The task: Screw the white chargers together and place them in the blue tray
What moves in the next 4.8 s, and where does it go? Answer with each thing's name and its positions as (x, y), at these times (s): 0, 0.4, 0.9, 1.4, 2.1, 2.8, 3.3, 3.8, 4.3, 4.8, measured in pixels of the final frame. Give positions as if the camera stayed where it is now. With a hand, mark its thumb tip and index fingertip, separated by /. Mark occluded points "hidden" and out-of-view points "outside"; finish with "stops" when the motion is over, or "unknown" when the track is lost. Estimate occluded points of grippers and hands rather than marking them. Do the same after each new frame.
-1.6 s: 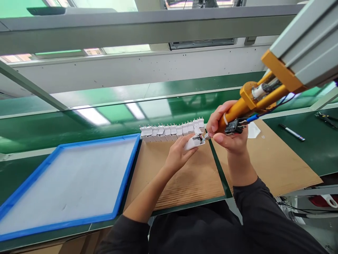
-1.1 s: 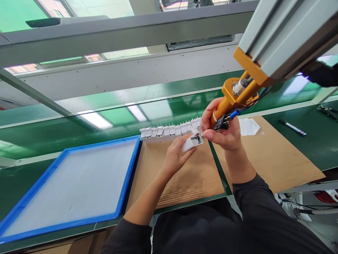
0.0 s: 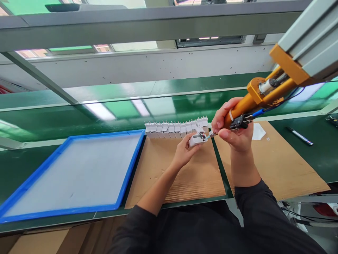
orange suspended tool: hidden hidden hidden hidden hidden (245, 94) (224, 89) (246, 80) (241, 83) (234, 87)
white plug charger: (198, 139) (207, 139) (209, 139) (210, 139) (211, 138) (211, 138) (193, 144) (189, 143) stops
left hand: (201, 145)/(198, 135) (214, 145)/(209, 134) (216, 144)/(211, 135) (217, 144)/(213, 132) (217, 143)/(212, 130) (217, 143)/(212, 132) (196, 150)/(195, 142) (190, 149)/(189, 140) (191, 149)/(189, 143) (190, 149)/(189, 143)
right hand: (220, 137)/(223, 108) (218, 134)/(223, 109) (219, 134)/(220, 108) (219, 134)/(223, 109) (218, 133)/(224, 107) (218, 132)/(223, 106) (218, 119)/(224, 101) (238, 95)/(246, 87) unknown

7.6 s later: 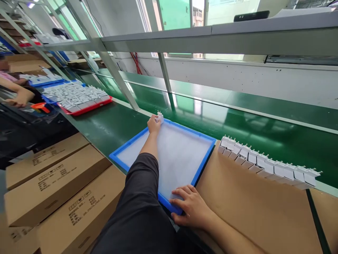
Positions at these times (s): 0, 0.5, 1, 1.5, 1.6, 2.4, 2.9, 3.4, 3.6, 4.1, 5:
left hand: (160, 120)/(159, 118) (159, 124)/(156, 118) (157, 127)/(156, 119) (158, 127)/(153, 117) (159, 126)/(153, 116) (162, 126)/(160, 117) (160, 125)/(159, 117) (160, 125)/(159, 117) (161, 126)/(159, 117) (167, 124)/(162, 113) (269, 166)/(273, 165)
right hand: (171, 215)/(169, 203) (171, 217)/(168, 203) (171, 215)/(169, 204) (171, 214)/(169, 203) (171, 215)/(169, 203) (171, 215)/(169, 203) (171, 215)/(169, 202) (171, 215)/(169, 202) (171, 215)/(169, 202) (173, 212)/(170, 203) (270, 182)/(269, 169)

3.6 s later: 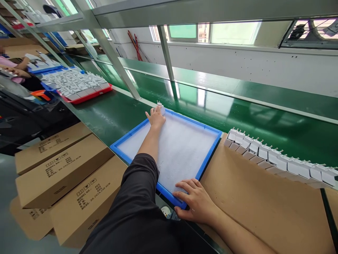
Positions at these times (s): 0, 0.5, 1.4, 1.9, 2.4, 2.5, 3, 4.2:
left hand: (163, 117)/(161, 108) (170, 114)/(165, 103) (289, 165)/(291, 163) (298, 203)/(294, 203) (315, 211)/(305, 207) (314, 211)/(305, 207) (309, 209)/(299, 207) (297, 200)/(288, 194)
right hand: (174, 209)/(173, 196) (177, 205)/(174, 196) (289, 183)/(287, 168) (308, 222)/(297, 206) (318, 233)/(302, 207) (314, 233)/(301, 205) (309, 231)/(298, 205) (304, 226)/(297, 199)

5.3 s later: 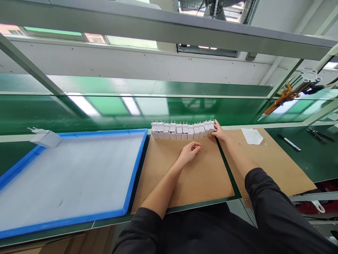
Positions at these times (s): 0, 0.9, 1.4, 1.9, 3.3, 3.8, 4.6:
orange suspended tool: (285, 96) (285, 96) (285, 96) (284, 96) (309, 108) (300, 107) (298, 106)
white plug charger: (212, 127) (206, 149) (206, 150) (204, 147) (220, 140) stops
left hand: (200, 148)/(201, 147) (207, 155)/(205, 142) (207, 157)/(205, 149) (206, 152)/(203, 145) (219, 146)/(215, 135) (221, 146)/(217, 135) (222, 145)/(216, 137)
right hand: (211, 134)/(214, 119) (211, 150)/(210, 145) (214, 140)/(213, 136) (270, 111)/(277, 103) (259, 136)/(254, 112) (256, 134)/(247, 109) (255, 134)/(247, 108)

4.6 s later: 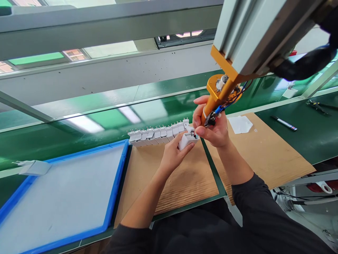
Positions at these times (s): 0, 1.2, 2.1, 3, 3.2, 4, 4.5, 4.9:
orange suspended tool: (221, 88) (221, 89) (220, 87) (217, 87) (218, 87) (220, 86) (225, 83) (243, 75)
white plug charger: (188, 140) (187, 140) (189, 139) (199, 138) (199, 138) (199, 137) (191, 137) (186, 144)
left hand: (193, 144)/(189, 135) (194, 143)/(189, 136) (193, 146)/(189, 135) (204, 144)/(198, 132) (204, 143)/(198, 131) (204, 141)/(198, 130) (195, 143)/(191, 134) (189, 149)/(186, 140)
right hand: (194, 133)/(193, 99) (192, 132)/(193, 103) (197, 134)/(193, 102) (194, 134)/(191, 103) (193, 134)/(191, 103) (195, 131)/(190, 103) (247, 106)/(191, 97) (227, 93)/(209, 81)

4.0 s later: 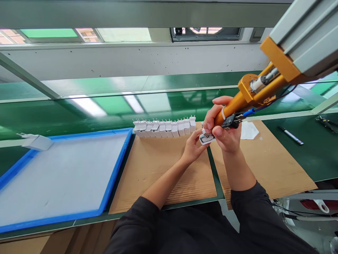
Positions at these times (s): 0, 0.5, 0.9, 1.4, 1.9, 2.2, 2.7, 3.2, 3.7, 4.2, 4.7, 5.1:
orange suspended tool: (252, 89) (257, 87) (270, 81) (289, 88) (280, 89) (278, 84) (264, 79) stops
white plug charger: (206, 138) (197, 136) (190, 142) (191, 143) (189, 141) (182, 139) (173, 141) (173, 139) (176, 138) (183, 144) stops
white plug charger: (203, 115) (203, 115) (203, 115) (203, 115) (203, 115) (203, 115) (203, 115) (191, 114) (196, 135) (196, 133) stops
left hand: (211, 142)/(206, 130) (201, 143)/(197, 133) (192, 147)/(191, 139) (192, 148)/(190, 140) (191, 147)/(188, 139) (183, 145)/(183, 136) (174, 148)/(176, 134) (177, 145)/(175, 137) (178, 142)/(179, 136) (184, 149)/(187, 140) (182, 149)/(183, 142) (182, 150)/(184, 144)
right hand: (215, 131)/(209, 102) (277, 114)/(211, 95) (249, 98)/(231, 82) (310, 91)/(298, 71) (320, 89)/(291, 81) (306, 91)/(298, 77) (208, 110)/(212, 99) (199, 116)/(200, 115) (200, 139)/(205, 136) (183, 144)/(184, 139) stops

